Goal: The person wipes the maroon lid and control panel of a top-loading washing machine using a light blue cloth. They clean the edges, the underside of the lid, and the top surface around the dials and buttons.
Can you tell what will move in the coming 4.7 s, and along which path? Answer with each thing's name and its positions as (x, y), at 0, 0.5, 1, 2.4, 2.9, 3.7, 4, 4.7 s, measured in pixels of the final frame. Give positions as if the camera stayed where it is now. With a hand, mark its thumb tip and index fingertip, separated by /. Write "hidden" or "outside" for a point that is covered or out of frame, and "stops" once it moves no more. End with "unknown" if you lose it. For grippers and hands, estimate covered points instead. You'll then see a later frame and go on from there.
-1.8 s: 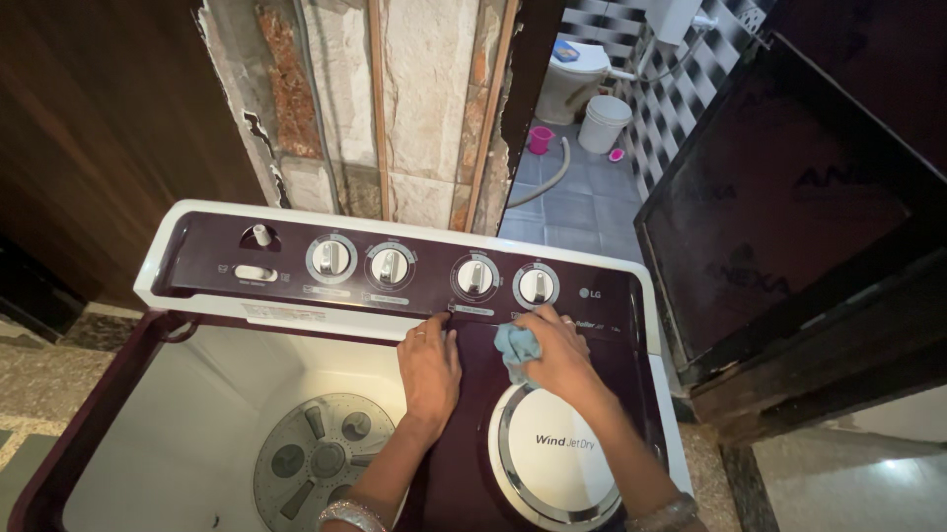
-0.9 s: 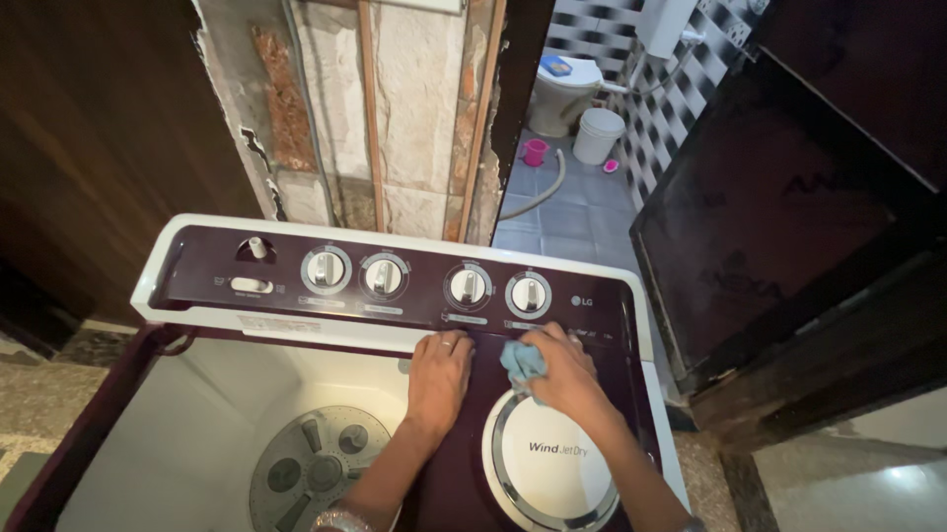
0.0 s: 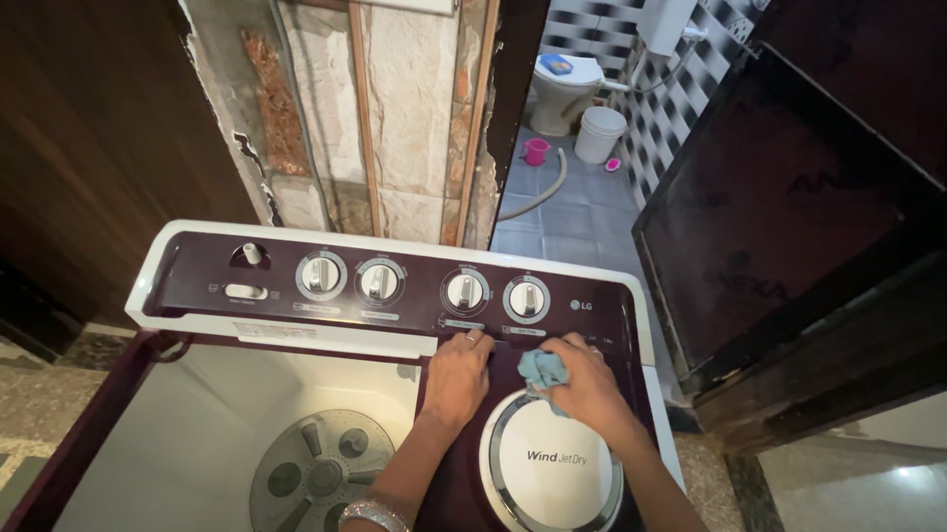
light blue cloth: (543, 371) (544, 370) (549, 369) (565, 360) (567, 356) (585, 369) (589, 376) (591, 366)
left hand: (481, 364)/(489, 352) (495, 358)/(491, 351) (501, 362)/(492, 349) (510, 365)/(495, 349) stops
right hand: (542, 389)/(540, 353) (542, 388)/(541, 354) (550, 385)/(548, 349) (559, 374)/(565, 339) (561, 370)/(569, 336) (578, 383)/(587, 348) (581, 391)/(591, 356) (583, 374)/(595, 341)

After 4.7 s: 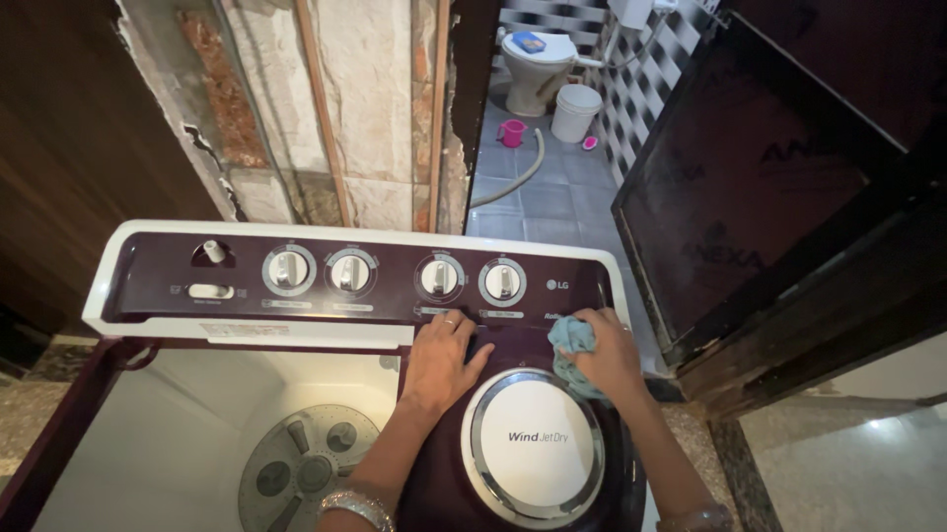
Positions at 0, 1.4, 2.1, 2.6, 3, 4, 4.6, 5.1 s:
light blue cloth: (571, 346) (583, 346) (588, 365) (592, 364) (593, 366) (593, 365) (595, 361) (594, 369)
right hand: (564, 354)/(574, 321) (570, 350)/(585, 320) (575, 370)/(591, 339) (581, 369)/(596, 338) (581, 368)/(597, 337) (579, 368)/(597, 337) (583, 365)/(600, 333) (580, 377)/(596, 345)

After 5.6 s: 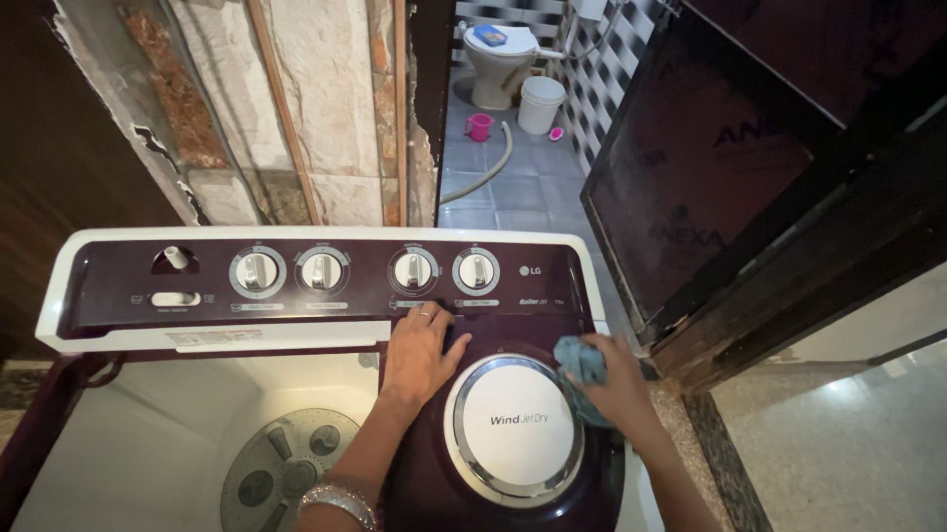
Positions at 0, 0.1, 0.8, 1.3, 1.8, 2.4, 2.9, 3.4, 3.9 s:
light blue cloth: (580, 368) (586, 378) (586, 367) (647, 384) (578, 368) (546, 368) (544, 371) (536, 369) (516, 366)
left hand: (466, 338)/(450, 322) (466, 337)/(450, 323) (465, 340)/(449, 325) (465, 342)/(449, 327) (452, 349)/(451, 325) (444, 346)/(447, 330) stops
right hand: (570, 376)/(584, 343) (570, 381)/(585, 348) (572, 372)/(590, 342) (634, 372)/(646, 345) (564, 374)/(549, 334) (528, 366)/(517, 332) (514, 361)/(512, 329) (508, 360)/(510, 331) (492, 361)/(496, 321)

